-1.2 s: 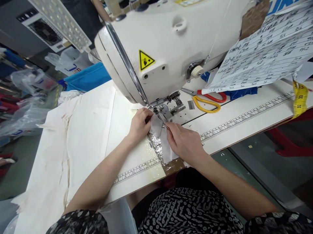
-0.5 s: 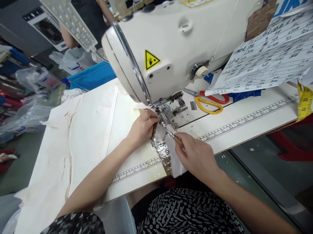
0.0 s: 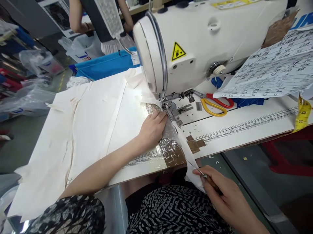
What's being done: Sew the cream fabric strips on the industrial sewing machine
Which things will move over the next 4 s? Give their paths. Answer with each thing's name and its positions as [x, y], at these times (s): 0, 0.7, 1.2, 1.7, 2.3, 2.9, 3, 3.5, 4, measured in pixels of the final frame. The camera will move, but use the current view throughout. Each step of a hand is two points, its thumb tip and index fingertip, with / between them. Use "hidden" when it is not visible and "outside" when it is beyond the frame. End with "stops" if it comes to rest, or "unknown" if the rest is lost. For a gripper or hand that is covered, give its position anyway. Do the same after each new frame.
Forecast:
cream fabric piece: [187, 154] [188, 165] [182, 162] [180, 156] [175, 149] [170, 143] [169, 143] [163, 151] [164, 130]
wooden-handled awl: [205, 176] [207, 160] [197, 163] [192, 151] [184, 141] [176, 130] [175, 131] [162, 146] [175, 123]
left hand: [162, 122]/[167, 115] [158, 122]/[168, 116] [161, 123]/[168, 117] [160, 120]/[169, 118] [160, 120]/[168, 119] [161, 120]/[167, 117] [161, 120]/[167, 116] [166, 114]/[166, 115] [162, 110]/[162, 113]
right hand: [204, 178]/[193, 173] [198, 164]/[192, 162] [191, 164]/[184, 161] [193, 156]/[185, 150] [187, 146]/[179, 139] [181, 135]/[175, 130] [179, 135]/[174, 131] [165, 148]/[157, 140] [178, 129]/[177, 123]

